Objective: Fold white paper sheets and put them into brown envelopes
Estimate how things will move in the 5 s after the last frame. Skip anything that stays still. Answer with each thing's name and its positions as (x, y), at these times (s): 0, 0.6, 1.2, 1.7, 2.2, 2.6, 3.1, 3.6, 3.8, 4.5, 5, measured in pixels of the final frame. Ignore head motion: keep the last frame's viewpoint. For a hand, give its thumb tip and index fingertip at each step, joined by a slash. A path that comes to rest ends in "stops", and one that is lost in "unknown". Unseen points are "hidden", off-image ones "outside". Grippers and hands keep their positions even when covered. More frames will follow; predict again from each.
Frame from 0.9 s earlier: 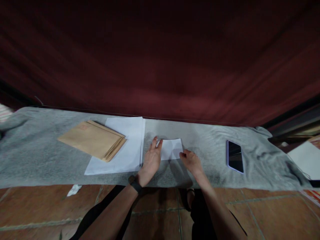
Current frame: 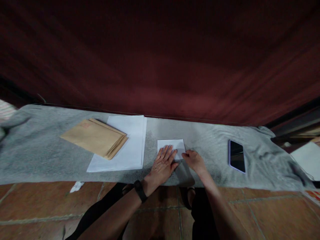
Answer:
left hand: (176, 164)/(177, 152) (173, 166)/(175, 153) (174, 170)/(169, 152) (168, 167)/(163, 151) (167, 156)/(169, 145) (166, 154)/(165, 143) (167, 154)/(163, 142) (169, 156)/(164, 143) (168, 155)/(165, 143) (160, 154)/(159, 144) (171, 165)/(173, 152)
right hand: (184, 154)/(184, 158) (167, 158)/(164, 149) (173, 160)/(173, 147) (178, 160)/(181, 147) (169, 154)/(169, 145) (171, 153)/(173, 143) (178, 154)/(181, 143) (182, 155)/(184, 143) (172, 162)/(172, 150) (179, 163)/(182, 150) (180, 163)/(183, 150)

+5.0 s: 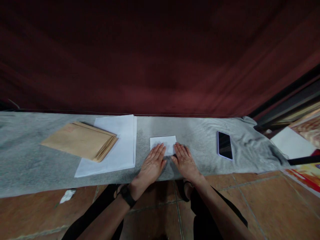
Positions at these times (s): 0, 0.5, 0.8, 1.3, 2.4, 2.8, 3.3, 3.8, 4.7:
folded white paper sheet: (164, 145) (164, 146) (164, 146) (163, 144) (165, 147) (156, 134) (161, 144) (159, 149) (161, 147)
left hand: (164, 160)/(165, 148) (162, 162)/(160, 149) (158, 159)/(155, 147) (161, 153)/(161, 142) (165, 159)/(158, 142) (156, 140)/(161, 141) (150, 145)/(147, 137) (149, 152)/(150, 142) (163, 155)/(159, 143)
right hand: (173, 157)/(174, 145) (169, 160)/(170, 147) (171, 158)/(173, 146) (162, 151)/(163, 141) (172, 144)/(171, 145) (175, 137)/(170, 138) (172, 144)/(171, 145) (169, 147)/(167, 141) (167, 155)/(165, 144)

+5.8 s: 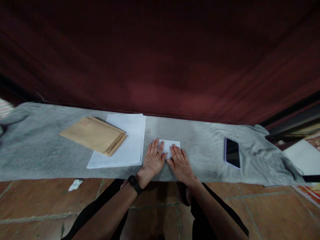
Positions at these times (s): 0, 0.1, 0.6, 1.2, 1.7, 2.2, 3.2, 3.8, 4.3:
folded white paper sheet: (167, 149) (168, 149) (170, 149) (169, 150) (167, 152) (166, 151) hidden (172, 161) (172, 161)
brown envelope: (92, 136) (92, 136) (92, 136) (92, 136) (92, 136) (92, 136) (85, 136) (111, 122) (155, 130)
left hand: (164, 154)/(163, 143) (164, 153)/(161, 142) (158, 152)/(155, 141) (156, 152)/(155, 143) (155, 151)/(154, 139) (159, 148)/(153, 137) (88, 142)/(75, 145) (120, 135)/(114, 141) (157, 143)/(150, 143)
right hand: (169, 160)/(171, 148) (171, 160)/(173, 148) (175, 159)/(178, 147) (170, 164)/(174, 150) (168, 160)/(174, 148) (163, 161)/(167, 147) unknown

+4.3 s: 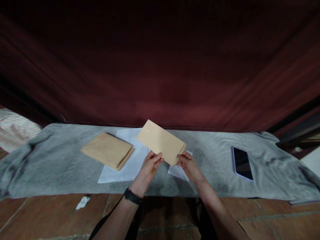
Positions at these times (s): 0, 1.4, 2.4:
brown envelope: (161, 142) (166, 155) (166, 162)
left hand: (164, 155)/(157, 156) (172, 177)/(171, 157) (166, 175)/(170, 153)
right hand: (178, 155)/(175, 152) (181, 161)/(180, 158) (181, 163)/(179, 160)

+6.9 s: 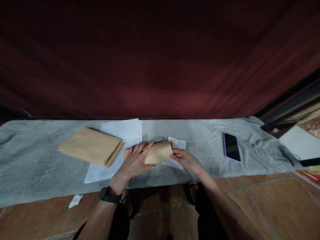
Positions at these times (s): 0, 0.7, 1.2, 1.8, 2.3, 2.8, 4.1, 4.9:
folded white paper sheet: (176, 151) (175, 153) (173, 156) (182, 132) (178, 137) (178, 140) stops
brown envelope: (149, 154) (146, 154) (145, 153) (143, 151) (141, 150) (142, 150) (154, 151) (155, 149)
left hand: (152, 165)/(154, 142) (149, 162)/(150, 140) (147, 161)/(149, 140) (147, 159)/(146, 138) (146, 157)/(144, 136) (147, 157)/(146, 136) (156, 160)/(156, 139) (157, 159)/(157, 139)
right hand: (170, 156)/(168, 158) (179, 147)/(181, 138) (182, 148)/(181, 147) (192, 135)/(193, 136) (188, 138)/(187, 140) (187, 141)/(186, 143) (172, 149)/(170, 153) (173, 148)/(172, 145)

